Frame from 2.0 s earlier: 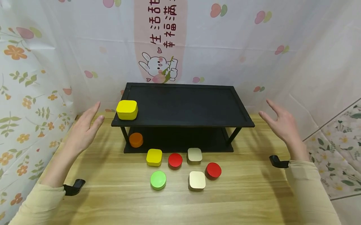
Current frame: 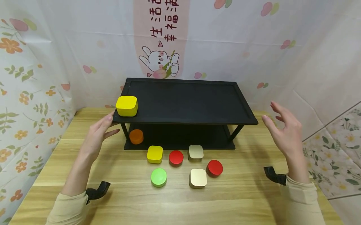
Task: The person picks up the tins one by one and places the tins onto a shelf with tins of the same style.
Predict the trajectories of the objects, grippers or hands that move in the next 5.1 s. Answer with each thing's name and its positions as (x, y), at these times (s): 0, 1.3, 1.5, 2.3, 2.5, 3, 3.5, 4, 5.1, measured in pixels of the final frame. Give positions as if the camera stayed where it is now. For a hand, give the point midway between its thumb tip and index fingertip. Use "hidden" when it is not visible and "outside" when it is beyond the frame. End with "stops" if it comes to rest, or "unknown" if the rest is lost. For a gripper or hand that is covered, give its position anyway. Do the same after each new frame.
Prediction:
right hand: (270, 109) (239, 133) (230, 138) (211, 154) (209, 157) (202, 164) (198, 172) (196, 176) (196, 181)

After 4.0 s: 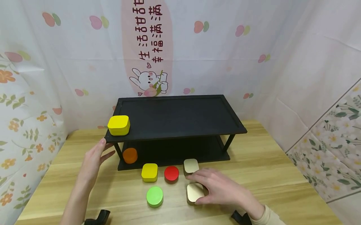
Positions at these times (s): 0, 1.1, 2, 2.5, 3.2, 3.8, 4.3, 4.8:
gold square tin: (195, 194) (195, 194) (195, 194) (194, 193) (194, 186) (187, 177) (179, 164) (171, 148)
right hand: (192, 191) (193, 196) (193, 194) (193, 192) (191, 187) (185, 178) (176, 166) (169, 147)

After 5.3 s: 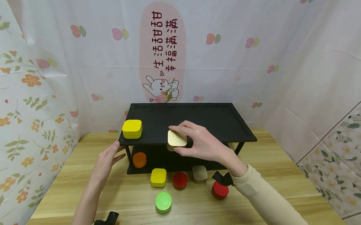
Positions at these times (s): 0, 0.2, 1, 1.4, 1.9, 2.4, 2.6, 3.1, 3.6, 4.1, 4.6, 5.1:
gold square tin: (177, 140) (175, 136) (169, 129) (167, 127) (166, 128) stops
right hand: (174, 140) (172, 135) (167, 128) (164, 127) (163, 127) (163, 128) (163, 128) (162, 128) (162, 127) (168, 127) (173, 130) (179, 133)

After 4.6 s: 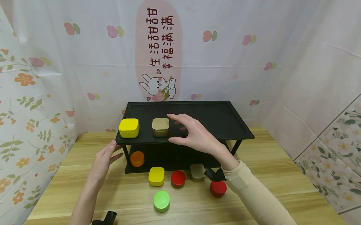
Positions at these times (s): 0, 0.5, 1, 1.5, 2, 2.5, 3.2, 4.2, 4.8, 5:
right hand: (170, 128) (176, 131) (183, 137) (191, 145) (192, 153) (193, 157) (192, 161) (193, 166) (195, 169) (194, 171)

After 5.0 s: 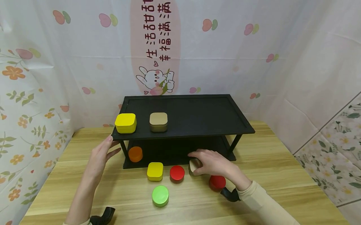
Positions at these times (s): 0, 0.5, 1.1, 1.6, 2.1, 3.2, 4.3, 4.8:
gold square tin: (196, 166) (196, 166) (196, 167) (196, 165) (195, 162) (193, 157) (195, 141) (196, 129)
right hand: (194, 165) (195, 168) (195, 168) (194, 166) (193, 163) (190, 157) (193, 140) (193, 129)

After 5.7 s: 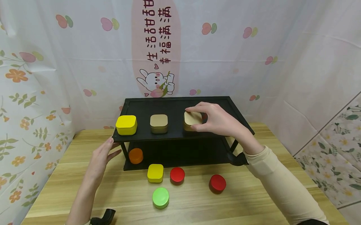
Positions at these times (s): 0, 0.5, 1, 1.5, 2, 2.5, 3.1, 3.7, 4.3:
right hand: (191, 119) (190, 120) (188, 121) (187, 121) (188, 122) (188, 121) (192, 117) (195, 120) (194, 131)

